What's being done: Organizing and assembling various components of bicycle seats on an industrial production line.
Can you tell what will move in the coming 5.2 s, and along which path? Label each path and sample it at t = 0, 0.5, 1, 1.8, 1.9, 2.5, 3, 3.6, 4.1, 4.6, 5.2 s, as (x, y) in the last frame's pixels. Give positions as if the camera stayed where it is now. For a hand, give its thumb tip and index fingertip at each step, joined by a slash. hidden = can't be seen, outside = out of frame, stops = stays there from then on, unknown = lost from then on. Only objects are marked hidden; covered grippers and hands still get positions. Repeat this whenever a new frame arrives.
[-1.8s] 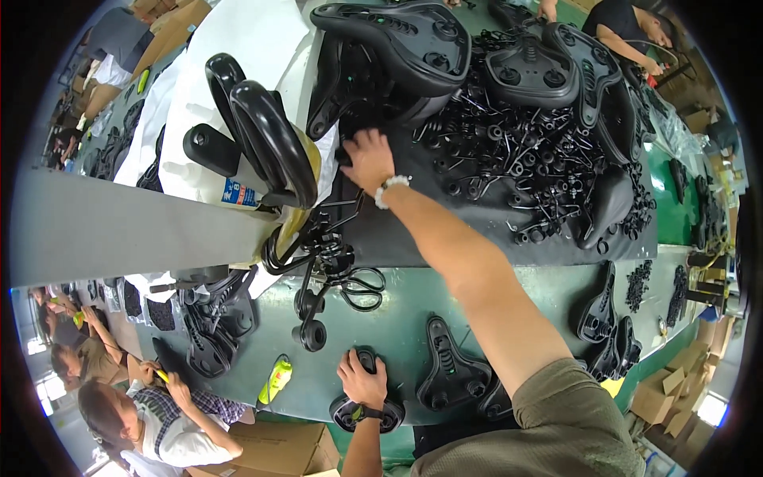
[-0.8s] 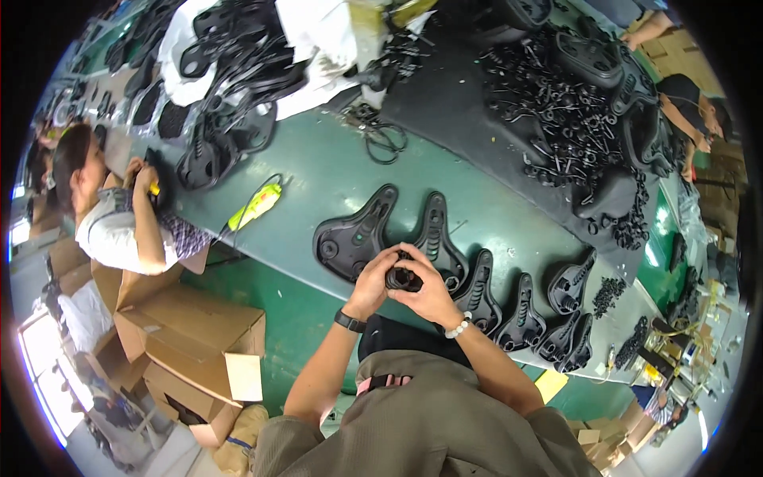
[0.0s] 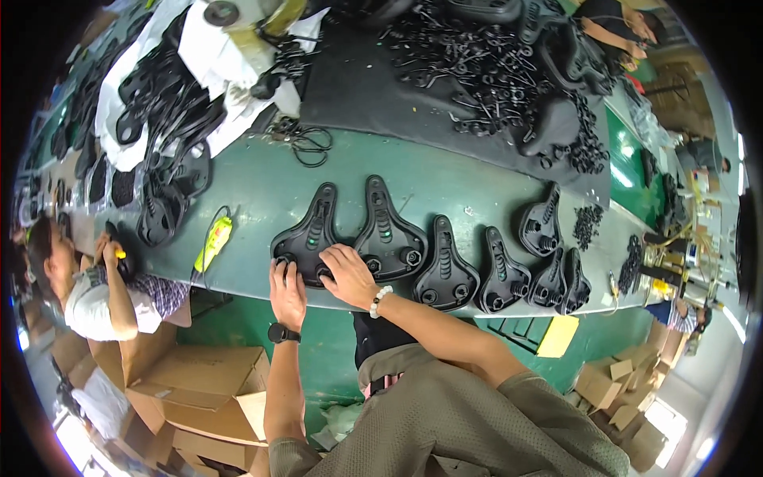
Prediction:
black coil spring: hidden hidden hidden hidden hidden hidden hidden hidden hidden (384, 38) (376, 161)
black coil spring: hidden hidden hidden hidden hidden hidden hidden hidden hidden (396, 38) (405, 162)
left hand: (299, 275)/(290, 262) (269, 253)/(258, 247) (306, 199)/(280, 188) (336, 210)/(320, 192) (335, 210)/(320, 191) (334, 213)/(320, 194) (332, 214)/(317, 194) (338, 209)/(322, 191) (337, 211)/(321, 193) (337, 207)/(321, 189) (340, 203)/(322, 189)
right hand: (323, 282)/(320, 257) (423, 252)/(429, 241) (429, 229)/(446, 211) (386, 47)/(402, 40) (385, 46)/(400, 39) (388, 46)/(399, 41) (384, 45)/(394, 42) (384, 46)/(397, 39) (380, 50)/(393, 40) (380, 55)/(389, 45) (411, 162)/(397, 161)

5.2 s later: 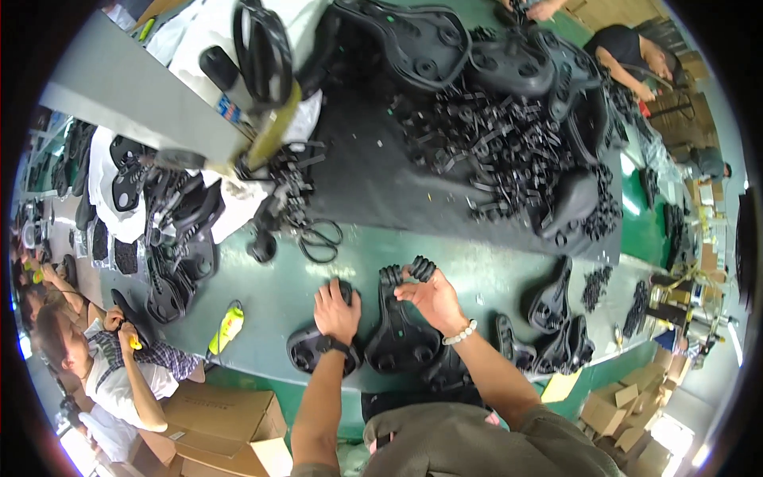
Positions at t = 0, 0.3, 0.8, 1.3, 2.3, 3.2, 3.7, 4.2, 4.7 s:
black bicycle saddle: (447, 367) (447, 367) (447, 367) (456, 358) (492, 372) (493, 355) stops
black padded saddle: (571, 200) (571, 200) (571, 200) (571, 200) (571, 200) (571, 200) (585, 231) (537, 282) (464, 187)
black coil spring: (391, 277) (425, 351) (449, 389) (439, 380) hidden (443, 381) stops
black coil spring: (421, 268) (454, 344) (478, 379) (482, 380) hidden hidden hidden hidden (482, 380)
left hand: (353, 294)/(334, 280) (405, 335)/(403, 323) (440, 387)/(437, 374) (435, 381)/(431, 362) (487, 328)/(473, 311) (537, 287)/(524, 270) (557, 268)/(542, 248) (487, 269)/(488, 268) (406, 192)/(401, 185)
right hand: (427, 270)/(412, 266) (460, 336)/(433, 337) (482, 375)/(482, 364) (467, 370)/(469, 359) (532, 356)/(544, 346) (577, 315)/(584, 306) (607, 243)/(582, 243) (530, 291)/(520, 284) (546, 277)/(540, 270)

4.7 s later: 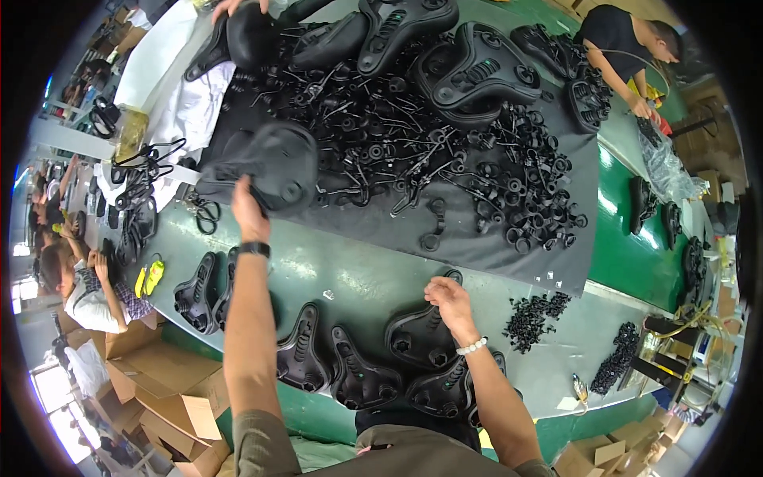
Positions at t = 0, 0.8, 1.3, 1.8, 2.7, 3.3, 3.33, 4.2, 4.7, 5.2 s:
black bicycle saddle: (423, 330) (423, 330) (423, 330) (423, 330) (423, 330) (423, 330) (423, 330) (434, 320) (435, 310) (485, 324)
black padded saddle: (268, 167) (251, 60) (251, 60) hidden hidden hidden hidden hidden hidden hidden
black padded saddle: (244, 166) (244, 166) (245, 161) (232, 90) (252, 123) stops
metal saddle rail with clamp: hidden hidden (419, 192) (413, 189) (462, 312) (504, 347) (499, 348) (435, 323) (435, 313) (505, 324)
black plastic double-ring piece: (434, 224) (434, 224) (434, 224) (434, 224) (434, 224) (432, 236) (428, 247) (419, 348) hidden hidden
left hand: (243, 175)/(252, 171) (228, 103)/(238, 105) (243, 167)/(250, 181) (196, 99)/(214, 98) (430, 307)/(445, 285) (427, 248)/(422, 233) (424, 263)/(423, 246) (407, 357)/(413, 317) (416, 328)/(410, 300) (433, 347)/(426, 310)
right hand: (429, 287)/(429, 280) (430, 258)/(430, 254) (434, 230)/(434, 229) (405, 195)/(401, 211) (500, 303)/(478, 305) (495, 371)/(490, 387) (492, 371)/(487, 385) (430, 339)/(453, 322) (429, 326)/(454, 313) (490, 327)/(508, 310)

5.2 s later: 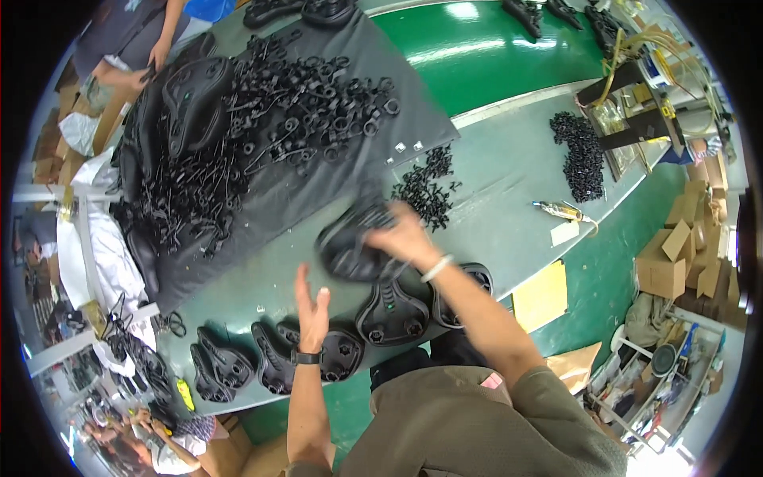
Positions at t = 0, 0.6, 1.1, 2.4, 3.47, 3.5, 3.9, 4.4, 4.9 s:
black bicycle saddle: (392, 310) (392, 310) (392, 310) (390, 311) (391, 296) (391, 296) (386, 298) (527, 237) (523, 238)
black bicycle saddle: (461, 295) (461, 295) (461, 295) (461, 295) (461, 295) (461, 295) (461, 295) (459, 283) (402, 315)
black bicycle saddle: (358, 238) (515, 167) stops
metal saddle rail with clamp: (374, 224) (525, 166) stops
metal saddle rail with clamp: hidden hidden (287, 156) (403, 299) (389, 293) (390, 294) (382, 291) (534, 237) (533, 239)
black plastic double-ring piece: hidden hidden (343, 153) (397, 331) hidden hidden hidden hidden hidden
left hand: (326, 289)/(303, 267) (330, 250)/(317, 249) (288, 176)/(283, 166) (387, 343)/(382, 322) (393, 316)/(369, 296) (394, 314)/(371, 296) (383, 316)/(355, 298) (445, 306)/(423, 291) (378, 310)/(368, 301)
right hand: (370, 236)/(389, 209) (494, 193)/(493, 198) (335, 166)/(348, 144) (421, 304)/(422, 313) (402, 312)/(412, 282) (403, 311)/(413, 282) (385, 308)/(396, 279) (542, 232)/(527, 235) (478, 277)/(481, 275)

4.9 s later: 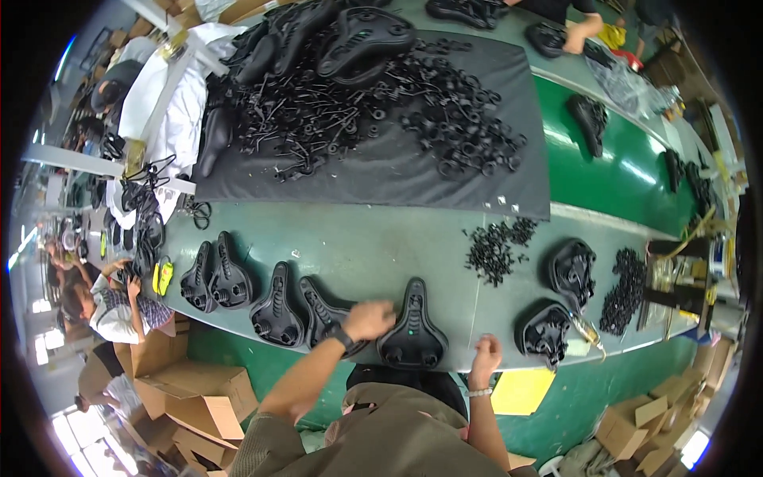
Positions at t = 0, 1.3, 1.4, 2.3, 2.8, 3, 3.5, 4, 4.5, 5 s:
black bicycle saddle: (330, 320) (330, 320) (330, 320) (330, 320) (330, 320) (330, 320) (333, 320) (394, 326) stops
black bicycle saddle: (412, 334) (412, 334) (412, 334) (409, 323) (410, 320) (409, 325) (488, 337) (480, 341) stops
black padded saddle: hidden hidden hidden (433, 167) (433, 167) (433, 167) (433, 167) (433, 167) (386, 191) (365, 22)
metal saddle rail with clamp: hidden (484, 313) (480, 320) (410, 321) (410, 321) (408, 319) (497, 343) (487, 347) stops
left hand: (393, 318)/(387, 306) (293, 185)/(285, 181) (299, 191)/(293, 189) (406, 364)/(390, 328) (403, 339)/(389, 316) (401, 339)/(386, 313) (328, 324)/(308, 312) (382, 266)/(369, 259) (367, 227)/(341, 191) (346, 45)/(330, 25)
right hand: (489, 338)/(491, 338) (473, 338)/(473, 347) (471, 346)/(469, 352) (417, 335)/(434, 318) (411, 334)/(432, 318) (404, 327)/(422, 308) (503, 351)/(492, 344) (473, 211)/(492, 209) (414, 211)/(430, 193) (425, 194)/(428, 193)

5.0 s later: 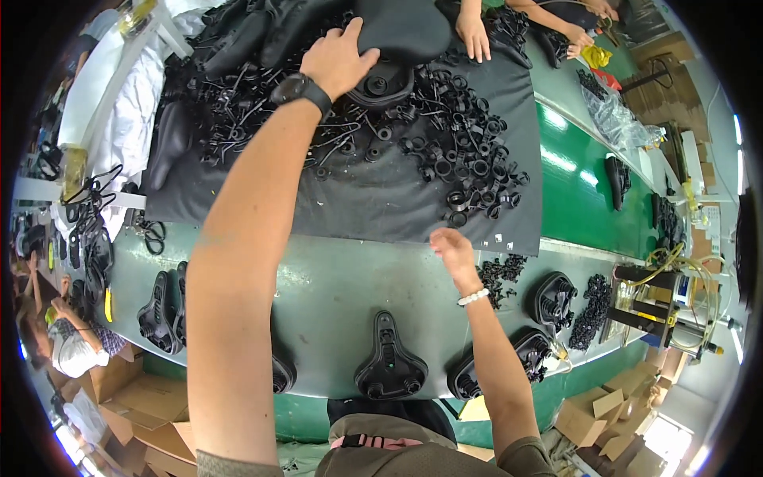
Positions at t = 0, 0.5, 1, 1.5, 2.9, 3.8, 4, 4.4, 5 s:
black bicycle saddle: (281, 370) (281, 370) (298, 351) (306, 346) (306, 346) (306, 346) (306, 346) (306, 346) (314, 345)
black bicycle saddle: (390, 365) (390, 365) (390, 365) (389, 364) (393, 361) (390, 347) (383, 348) (376, 346) (419, 368)
metal saddle rail with clamp: hidden hidden hidden hidden (406, 264) (392, 351) (385, 353) (378, 348) (431, 368)
black plastic double-ring piece: hidden (435, 167) (403, 299) (396, 390) hidden hidden hidden hidden hidden
left hand: (375, 51)/(356, 21) (310, 163)/(292, 136) (315, 322)/(285, 303) (385, 407)/(379, 385) (385, 402)/(385, 385) (394, 389)/(375, 359) (382, 371)/(359, 352) (378, 365)/(351, 344) (323, 343)/(303, 328)
right hand: (432, 236)/(430, 232) (430, 183)/(442, 171) (425, 303)/(426, 300) (412, 387)/(413, 379) (426, 279)/(425, 283) (401, 367)/(415, 341) (390, 367)/(405, 341) (385, 363)/(403, 341) (433, 376)/(455, 363)

